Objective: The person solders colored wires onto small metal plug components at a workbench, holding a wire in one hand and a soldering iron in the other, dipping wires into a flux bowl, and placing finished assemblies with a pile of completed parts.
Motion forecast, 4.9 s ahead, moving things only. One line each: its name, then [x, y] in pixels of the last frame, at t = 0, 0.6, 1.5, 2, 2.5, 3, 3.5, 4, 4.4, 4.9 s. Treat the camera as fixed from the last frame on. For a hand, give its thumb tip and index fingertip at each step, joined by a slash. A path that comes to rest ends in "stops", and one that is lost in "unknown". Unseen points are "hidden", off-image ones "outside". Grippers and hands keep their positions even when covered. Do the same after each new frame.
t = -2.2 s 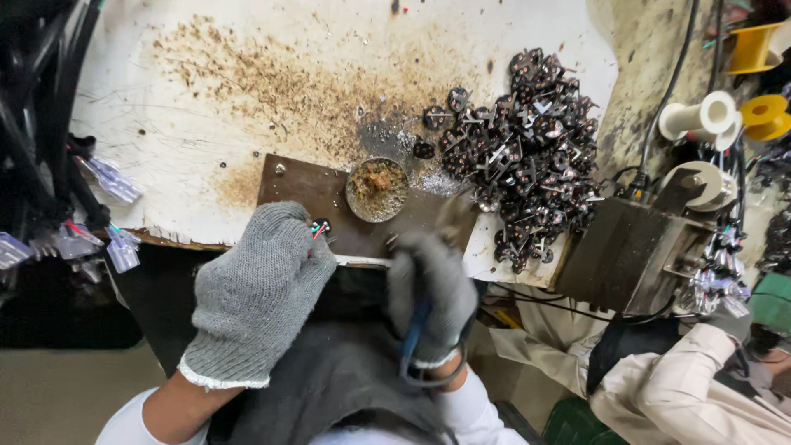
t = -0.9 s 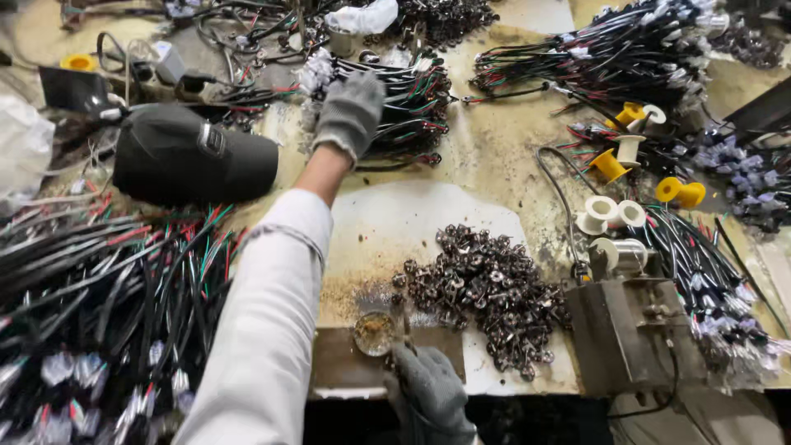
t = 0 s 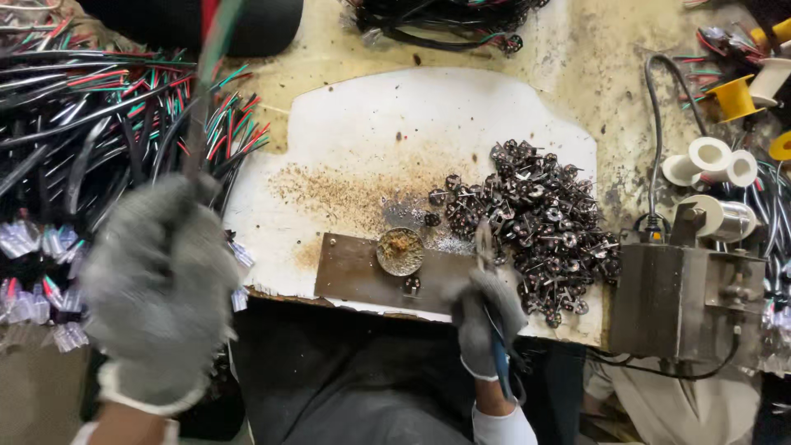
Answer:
blue-handled soldering iron: [492, 309] [473, 352] [465, 340] [479, 341] [508, 313] [464, 329] [430, 336] [479, 367] [456, 377] [462, 375]
black cable with colored wires: [195, 155] [387, 357] [393, 366] [389, 369] [376, 328] [364, 277] [360, 329] [371, 333] [376, 329] [371, 338]
small round black-and-metal plug: [412, 286] [412, 286] [412, 286] [412, 286] [412, 286] [412, 286] [403, 300] [399, 299] stops
left hand: [218, 240]/[219, 213] [408, 361]/[412, 352] [409, 357]/[409, 352] [411, 361]/[406, 358] [398, 319]/[392, 312] [392, 265]/[380, 269] [384, 312]/[378, 306] [395, 322]/[387, 313] [397, 322]/[388, 313] [396, 327]/[385, 319]
right hand: [475, 300]/[484, 281] [453, 352]/[478, 312] [425, 355]/[453, 307] [429, 359]/[469, 310] [458, 312]/[495, 281] [435, 306]/[437, 298] [407, 316]/[416, 296] [452, 364]/[458, 338] [434, 382]/[444, 350] [431, 368]/[438, 348]

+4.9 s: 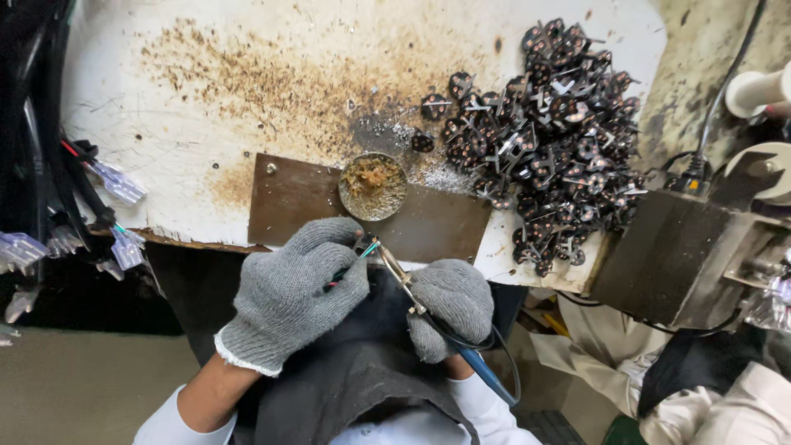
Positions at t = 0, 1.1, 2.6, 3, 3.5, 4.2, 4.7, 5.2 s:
blue-handled soldering iron: [439, 324] [442, 326] [483, 290] [511, 336] [503, 308] [477, 281] [444, 272] [415, 277]
black cable with colored wires: [332, 283] [345, 285] [346, 271] [349, 268] [364, 302] [336, 290] [344, 283] [336, 253]
small round black-and-metal plug: [367, 245] [366, 245] [365, 243] [364, 242] [382, 271] [369, 258] [373, 254] [377, 251]
left hand: [364, 269]/[351, 261] [367, 280]/[354, 274] [364, 266]/[352, 268] [363, 284]/[357, 257] [375, 316]/[371, 296] [370, 277]/[365, 267] [363, 251]/[347, 249] [355, 260]/[360, 246]
right hand: [404, 316]/[412, 289] [403, 326]/[413, 297] [472, 278]/[483, 257] [478, 292]/[464, 263] [441, 296]/[448, 285] [426, 265]/[454, 251] [407, 252]/[420, 247] [362, 260]/[382, 243]

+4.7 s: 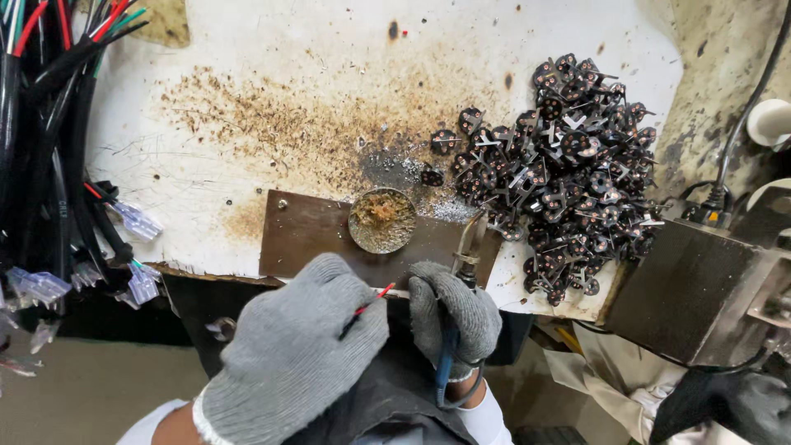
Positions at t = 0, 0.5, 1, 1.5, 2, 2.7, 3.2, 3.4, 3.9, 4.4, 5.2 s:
blue-handled soldering iron: [455, 303] [426, 305] [410, 306] [421, 308] [421, 310] [454, 350] [461, 339] [468, 334] [459, 355] stops
black cable with colored wires: [353, 318] [346, 282] [343, 286] [347, 291] [361, 284] [371, 281] [374, 275] stops
small round black-and-metal plug: [384, 283] [388, 279] [380, 267] stops
left hand: [373, 285]/[358, 283] [365, 291]/[370, 277] [366, 281]/[359, 271] [369, 287]/[359, 278] [375, 289]/[361, 286] [379, 300]/[366, 291] stops
right hand: [417, 281]/[431, 277] [373, 287]/[393, 271] [376, 289]/[398, 273] [388, 283]/[398, 274] [389, 290]/[407, 280] [428, 334]/[433, 309] [423, 326]/[423, 302] [432, 325]/[432, 300] [424, 327]/[427, 305] [425, 348]/[430, 317] [429, 342]/[432, 316]

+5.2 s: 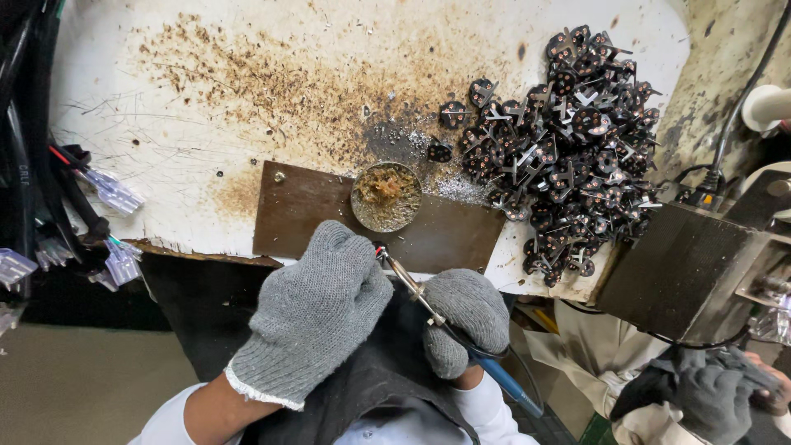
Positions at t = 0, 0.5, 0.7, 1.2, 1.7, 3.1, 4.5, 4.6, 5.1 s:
blue-handled soldering iron: [452, 334] [453, 332] [454, 327] [504, 294] [466, 188] [456, 290] [415, 276] [425, 276] [416, 275]
black cable with colored wires: [374, 255] [374, 255] [375, 252] hidden hidden [308, 262] [413, 183] hidden outside
small round black-and-metal plug: [379, 250] [379, 250] [378, 246] [386, 241] [388, 234] [325, 235] [546, 103] hidden outside
small round black-and-metal plug: hidden hidden hidden hidden [460, 111] [440, 237] hidden hidden [409, 237]
left hand: [381, 276]/[364, 269] [382, 278]/[364, 270] [379, 275]/[362, 267] [385, 262]/[371, 259] [387, 260]/[370, 255] [327, 250]/[312, 255] [403, 219]/[474, 221] unknown
right hand: [427, 323]/[429, 297] [427, 318]/[431, 295] [427, 315]/[430, 293] [468, 261]/[474, 247] [465, 156]/[473, 121] [441, 253]/[449, 246] [395, 251]/[407, 235] [399, 249]/[412, 238] [392, 263]/[404, 253]

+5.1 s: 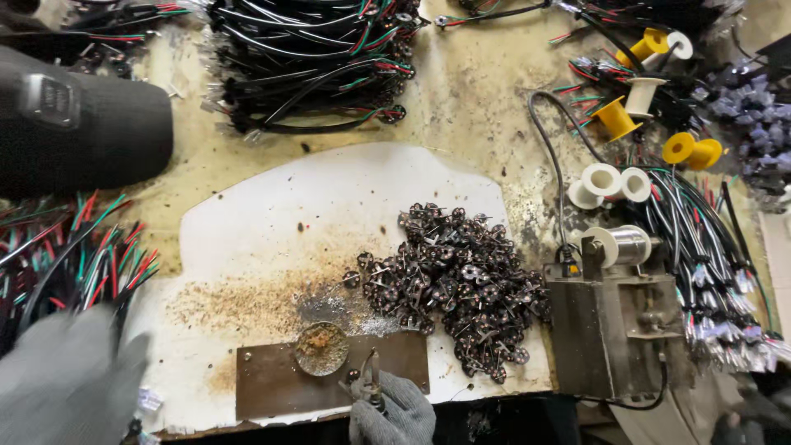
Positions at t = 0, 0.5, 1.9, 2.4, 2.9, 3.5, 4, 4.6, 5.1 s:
blue-handled soldering iron: [377, 408] outside [419, 426] [424, 426] [430, 421] outside [416, 399] [381, 419] [376, 412]
black cable with colored wires: hidden hidden [343, 436] [359, 441] [349, 439] [314, 437] [300, 385] [298, 421] [302, 394]
left hand: [174, 349]/[168, 325] [126, 342]/[122, 327] [352, 439]/[352, 427] [360, 439]/[363, 439] outside/[357, 430] [335, 423]/[333, 412] [317, 364]/[312, 369] [319, 401]/[314, 398] [318, 378]/[309, 376]
right hand: [357, 404]/[358, 391] [406, 425]/[412, 392] [383, 439]/[403, 389] [384, 431]/[400, 384] [385, 429]/[403, 380] outside/[383, 430] [390, 387]/[404, 370] [358, 393]/[357, 375] [349, 394]/[362, 367]

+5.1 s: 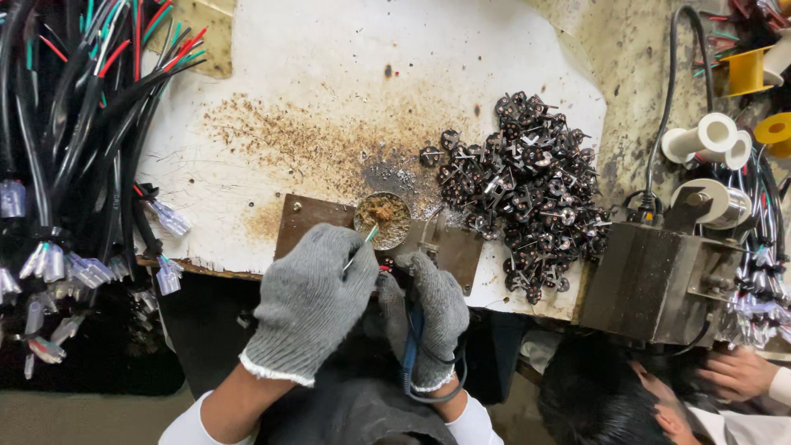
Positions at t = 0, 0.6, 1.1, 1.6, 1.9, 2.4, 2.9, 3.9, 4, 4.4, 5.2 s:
blue-handled soldering iron: [417, 303] [411, 303] [463, 342] [447, 348] [448, 347] [455, 347] [455, 348] [441, 349] [441, 348] [467, 327] [445, 317]
black cable with colored wires: [346, 266] [334, 294] [346, 309] [351, 309] [352, 309] [353, 308] [354, 308] [353, 306] [354, 305] [354, 303] [344, 300]
small round black-and-metal plug: [387, 263] [384, 268] [378, 270] [378, 276] [377, 275] [378, 275] [377, 272] [377, 273] [377, 273] [379, 273] [362, 276]
left hand: [367, 255]/[356, 250] [362, 277]/[356, 267] [374, 296]/[367, 283] [375, 302]/[366, 287] [377, 298]/[367, 289] [376, 300]/[363, 288] [376, 298]/[363, 286] [376, 298]/[364, 284] [376, 298]/[364, 284] [376, 294]/[364, 281] [363, 292]/[350, 287]
right hand: [386, 279]/[412, 255] [380, 287]/[401, 263] [422, 334]/[419, 309] [425, 342]/[425, 317] [424, 336]/[422, 316] [421, 336]/[416, 316] [429, 332]/[427, 312] [419, 349]/[421, 314] [416, 342]/[419, 312] [439, 318]/[432, 306] [428, 305]/[459, 272]

